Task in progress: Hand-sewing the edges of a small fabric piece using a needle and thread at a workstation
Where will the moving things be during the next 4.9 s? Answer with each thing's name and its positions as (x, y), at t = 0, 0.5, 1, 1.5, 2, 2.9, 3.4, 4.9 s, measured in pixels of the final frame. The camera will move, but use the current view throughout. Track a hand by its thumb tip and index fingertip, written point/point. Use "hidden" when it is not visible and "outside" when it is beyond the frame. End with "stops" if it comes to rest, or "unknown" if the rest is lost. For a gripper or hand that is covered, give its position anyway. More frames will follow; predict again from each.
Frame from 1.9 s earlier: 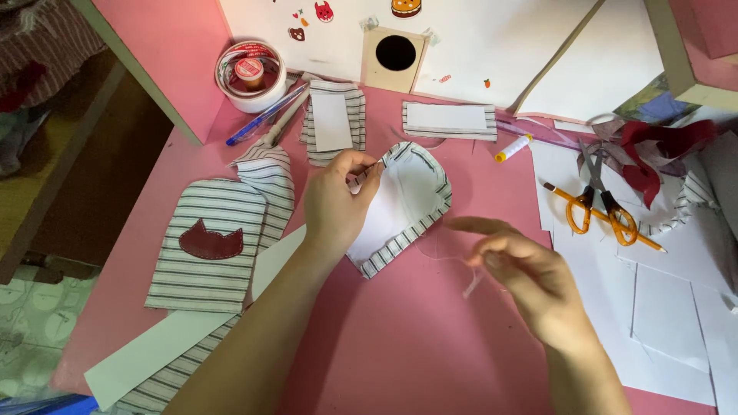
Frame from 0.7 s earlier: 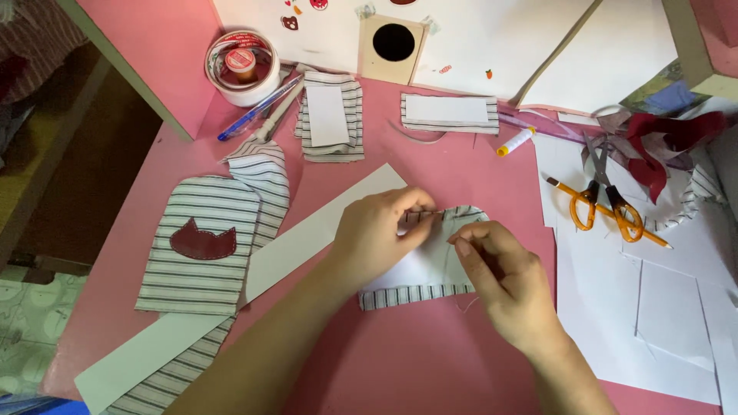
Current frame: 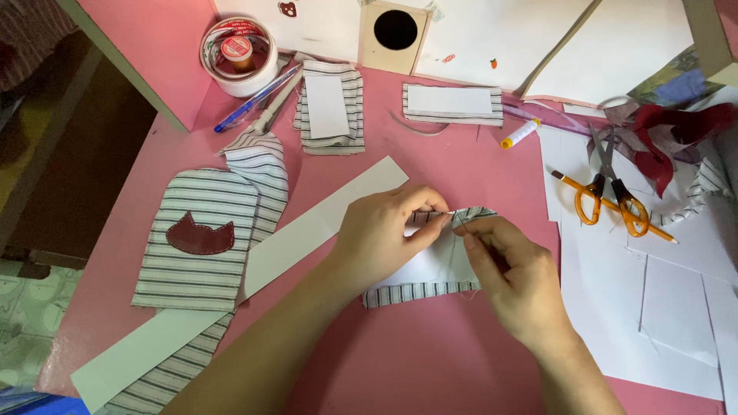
striped fabric piece with white backing: (428, 259) (438, 266) (439, 256) (376, 180) (420, 206) (440, 308) (437, 305) (423, 292)
sewing needle with white thread: (454, 226) (466, 222) (465, 223) (421, 280) (522, 211) (562, 210) (494, 232) (521, 210)
left hand: (441, 217)/(440, 216) (453, 220)/(452, 224) (455, 212)/(452, 217) (355, 137)/(351, 135) (393, 162)/(392, 152) (456, 264)/(464, 259) (453, 255)/(458, 248) (449, 252)/(444, 252)
right hand: (471, 242)/(458, 234) (475, 240)/(468, 244) (475, 234)/(465, 244) (426, 290)/(417, 279) (534, 214)/(530, 205) (569, 200)/(563, 205) (491, 242)/(470, 239) (524, 208)/(516, 212)

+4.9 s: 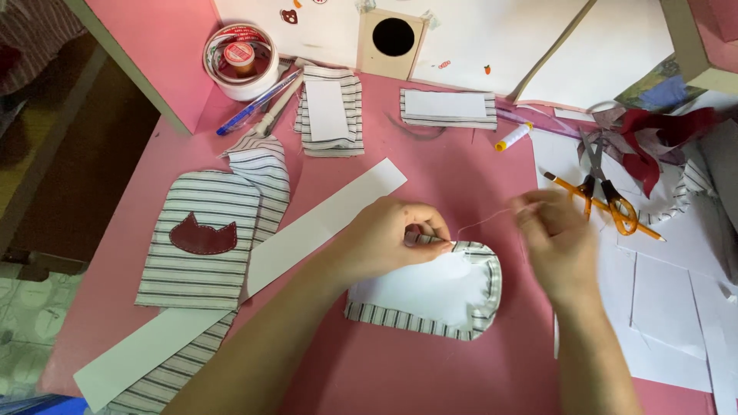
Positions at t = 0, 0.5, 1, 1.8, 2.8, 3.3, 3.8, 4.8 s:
striped fabric piece with white backing: (423, 287) (425, 280) (426, 289) (425, 285) (426, 286) (427, 287) (422, 314) (421, 308)
sewing needle with white thread: (515, 209) (455, 235) (461, 247) (458, 243) (468, 237) (465, 240) (464, 261) (457, 254)
left hand: (448, 249)/(443, 248) (441, 238)/(448, 234) (444, 253)/(446, 252) (444, 243)/(445, 243) (444, 250)/(447, 246) (446, 249)/(449, 248) (448, 262)/(453, 265) (441, 255)/(441, 260)
right hand: (519, 207)/(511, 210) (458, 251)/(453, 239) (472, 234)/(468, 234) (456, 252)/(456, 246) (472, 232)/(470, 228) (467, 237)/(468, 235) (458, 253)/(462, 259) (467, 260)/(460, 258)

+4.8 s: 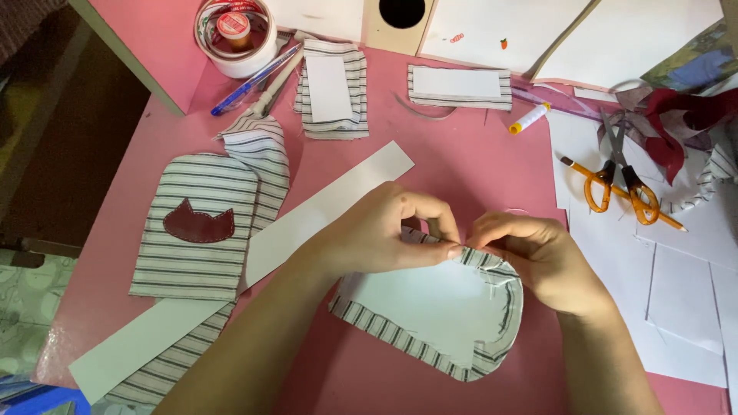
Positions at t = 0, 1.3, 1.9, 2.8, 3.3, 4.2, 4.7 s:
striped fabric piece with white backing: (429, 303) (425, 247) (432, 266) (420, 233) (427, 249) (433, 251) (435, 252)
sewing needle with white thread: (467, 246) (679, 184) (459, 215) (622, 176) (464, 211) stops
left hand: (452, 248)/(452, 254) (429, 202)/(427, 207) (448, 220)/(444, 220) (421, 186)/(419, 193) (440, 201)/(435, 201) (449, 208)/(445, 204) (451, 205)/(440, 203)
right hand: (478, 252)/(470, 250) (696, 190)/(682, 177) (463, 230)/(467, 210) (629, 176)/(624, 189) (474, 229)/(474, 220) (473, 225)/(467, 227) (469, 223)/(463, 224)

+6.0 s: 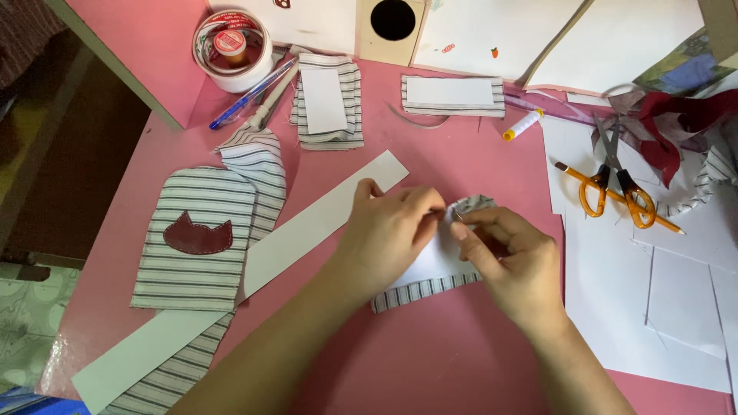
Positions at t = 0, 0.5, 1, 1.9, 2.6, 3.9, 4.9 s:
striped fabric piece with white backing: (429, 259) (401, 207) (414, 187) (443, 235) (460, 307) (452, 303) (441, 297)
sewing needle with white thread: (457, 216) (455, 239) hidden hidden (550, 195) (502, 208) (521, 198)
left hand: (433, 215)/(437, 207) (378, 171)/(374, 168) (390, 158)/(389, 158) (420, 186)/(419, 180) (467, 258)/(466, 249) (458, 249)/(461, 242) (451, 250)/(454, 241)
right hand: (453, 229)/(458, 224) (452, 247)/(454, 230) (466, 233)/(467, 199) (512, 219)/(498, 202) (557, 185)/(536, 192) (505, 204)/(499, 209) (523, 192)/(498, 202)

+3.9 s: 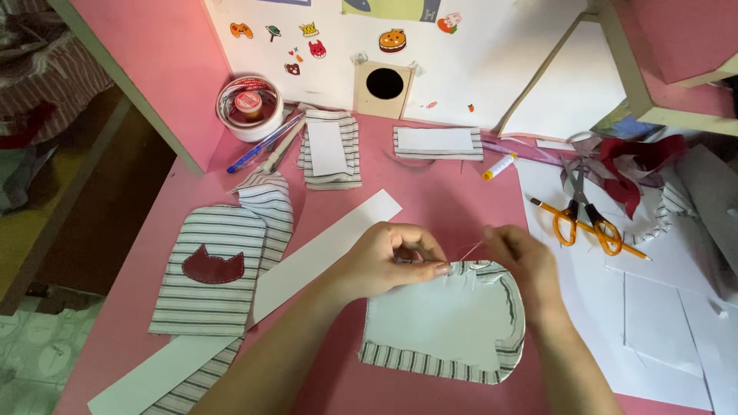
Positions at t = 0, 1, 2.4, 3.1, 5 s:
striped fabric piece with white backing: (441, 319) (431, 315) (428, 314) (427, 320) (415, 278)
sewing needle with white thread: (484, 239) (498, 229) (454, 261) (456, 271) (582, 208)
left hand: (444, 271)/(446, 265) (438, 273)/(441, 266) (434, 273)/(439, 270) (436, 275)/(439, 274) (416, 240)/(415, 245)
right hand: (487, 235)/(482, 240) (499, 223)/(480, 233) (459, 260)/(457, 256) (459, 266)/(457, 269) (593, 219)/(587, 206)

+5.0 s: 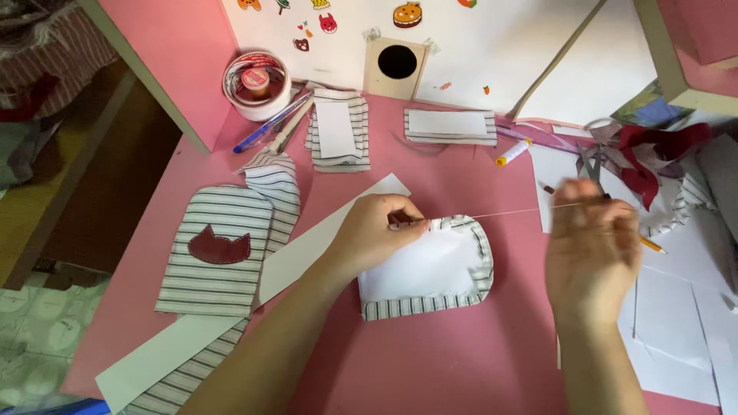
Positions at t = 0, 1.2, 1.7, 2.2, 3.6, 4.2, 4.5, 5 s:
striped fabric piece with white backing: (424, 267) (414, 257) (420, 260) (427, 275) (443, 276) (439, 276) (413, 223) (404, 191)
sewing needle with white thread: (600, 199) (561, 204) (525, 227) (452, 241) (463, 241) (463, 235) (459, 238) hidden
left hand: (426, 229)/(425, 234) (413, 217)/(410, 223) (421, 218)/(417, 225) (440, 233)/(436, 237) (451, 241)/(450, 242) (448, 235)/(447, 238) (401, 190)/(396, 195) (372, 160)/(373, 160)
right hand: (611, 212)/(605, 197) (566, 206)/(561, 223) (527, 224)/(538, 192) (458, 257)/(458, 261) (469, 249)/(462, 256) (469, 245)/(461, 254) (472, 251)/(459, 252) (534, 233)/(552, 203)

